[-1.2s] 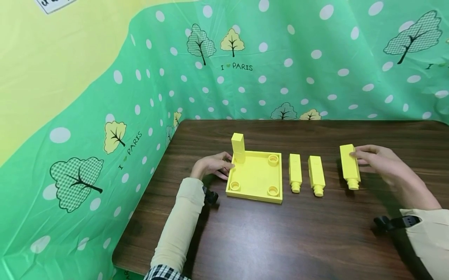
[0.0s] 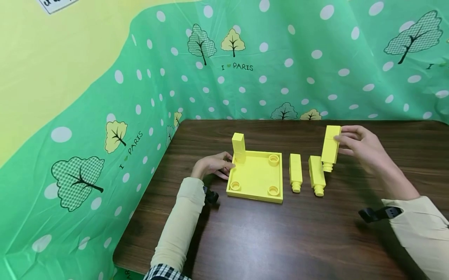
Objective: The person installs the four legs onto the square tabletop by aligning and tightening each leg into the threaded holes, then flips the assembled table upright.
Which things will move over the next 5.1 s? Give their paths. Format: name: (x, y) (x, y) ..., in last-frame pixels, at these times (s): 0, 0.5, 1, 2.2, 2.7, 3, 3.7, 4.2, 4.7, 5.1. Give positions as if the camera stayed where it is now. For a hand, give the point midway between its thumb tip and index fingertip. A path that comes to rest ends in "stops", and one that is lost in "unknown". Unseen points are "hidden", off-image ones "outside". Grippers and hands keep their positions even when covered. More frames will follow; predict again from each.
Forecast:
yellow table leg: (330, 147) (318, 145) (309, 143) (284, 142) (280, 143) (278, 143) (277, 146) stops
right hand: (345, 133) (334, 130) (325, 129) (299, 133) (294, 133) (292, 133) (290, 138) (289, 140) (289, 133) (284, 130)

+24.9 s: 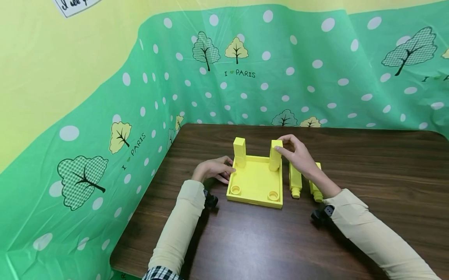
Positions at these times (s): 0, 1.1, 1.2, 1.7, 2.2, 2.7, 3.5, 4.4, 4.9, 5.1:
right hand: (284, 144) (281, 141) (282, 142) (284, 145) (285, 144) (285, 143) (297, 141) (323, 146) (333, 149) (335, 152)

